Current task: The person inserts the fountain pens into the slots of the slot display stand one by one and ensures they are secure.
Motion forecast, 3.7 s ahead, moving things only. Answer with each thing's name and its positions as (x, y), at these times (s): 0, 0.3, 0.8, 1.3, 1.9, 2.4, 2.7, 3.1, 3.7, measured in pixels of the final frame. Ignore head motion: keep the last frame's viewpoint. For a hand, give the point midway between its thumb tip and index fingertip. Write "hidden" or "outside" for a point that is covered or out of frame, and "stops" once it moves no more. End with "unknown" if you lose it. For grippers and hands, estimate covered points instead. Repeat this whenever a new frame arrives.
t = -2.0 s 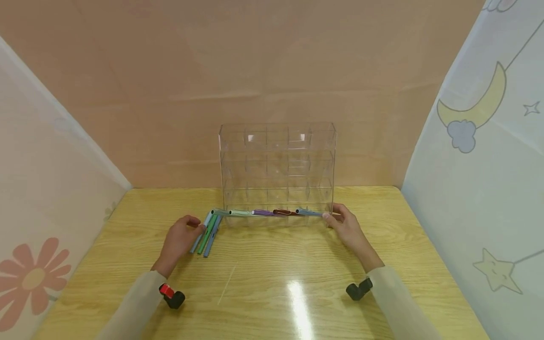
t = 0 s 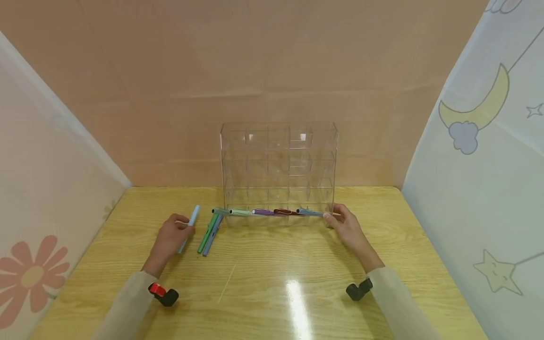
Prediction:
light blue fountain pen: (189, 229) (182, 222) (175, 218) (174, 209) (184, 197) (197, 191) (208, 186) (229, 176) (258, 172)
left hand: (192, 226) (184, 218) (179, 210) (179, 202) (182, 192) (197, 189) (208, 182) (229, 174) (260, 169)

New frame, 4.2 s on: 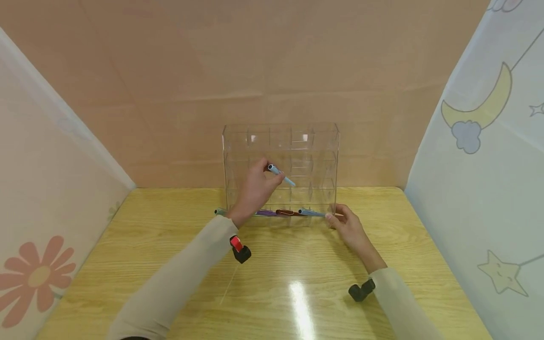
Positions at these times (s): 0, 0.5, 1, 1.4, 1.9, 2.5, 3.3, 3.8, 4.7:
light blue fountain pen: (281, 176) (285, 181) (292, 187) stops
left hand: (285, 175) (290, 181) (290, 186) (286, 186) (284, 185) (269, 189) (217, 196) (200, 207) (217, 217)

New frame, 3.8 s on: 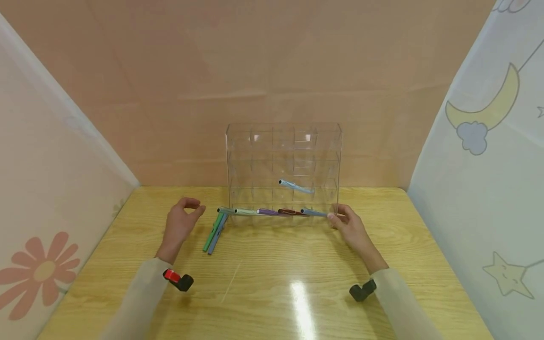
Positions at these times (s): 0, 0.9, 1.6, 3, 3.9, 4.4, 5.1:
green fountain pen: (212, 232) (211, 234) (201, 228) (195, 188) (241, 179) (254, 171) (263, 174)
left hand: (203, 206) (219, 216) (207, 210) (192, 177) (239, 162) (251, 159) (257, 166)

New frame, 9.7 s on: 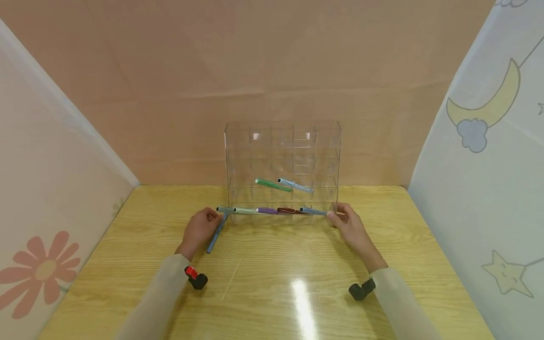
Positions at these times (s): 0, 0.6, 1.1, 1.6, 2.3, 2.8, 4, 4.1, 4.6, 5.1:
slate blue fountain pen: (217, 233) (216, 233) (208, 231) (200, 232) (189, 233) (187, 219) (234, 173) (238, 174) (248, 183) (254, 186)
left hand: (222, 219) (225, 223) (218, 218) (211, 220) (202, 222) (194, 204) (230, 167) (235, 169) (247, 180) (251, 183)

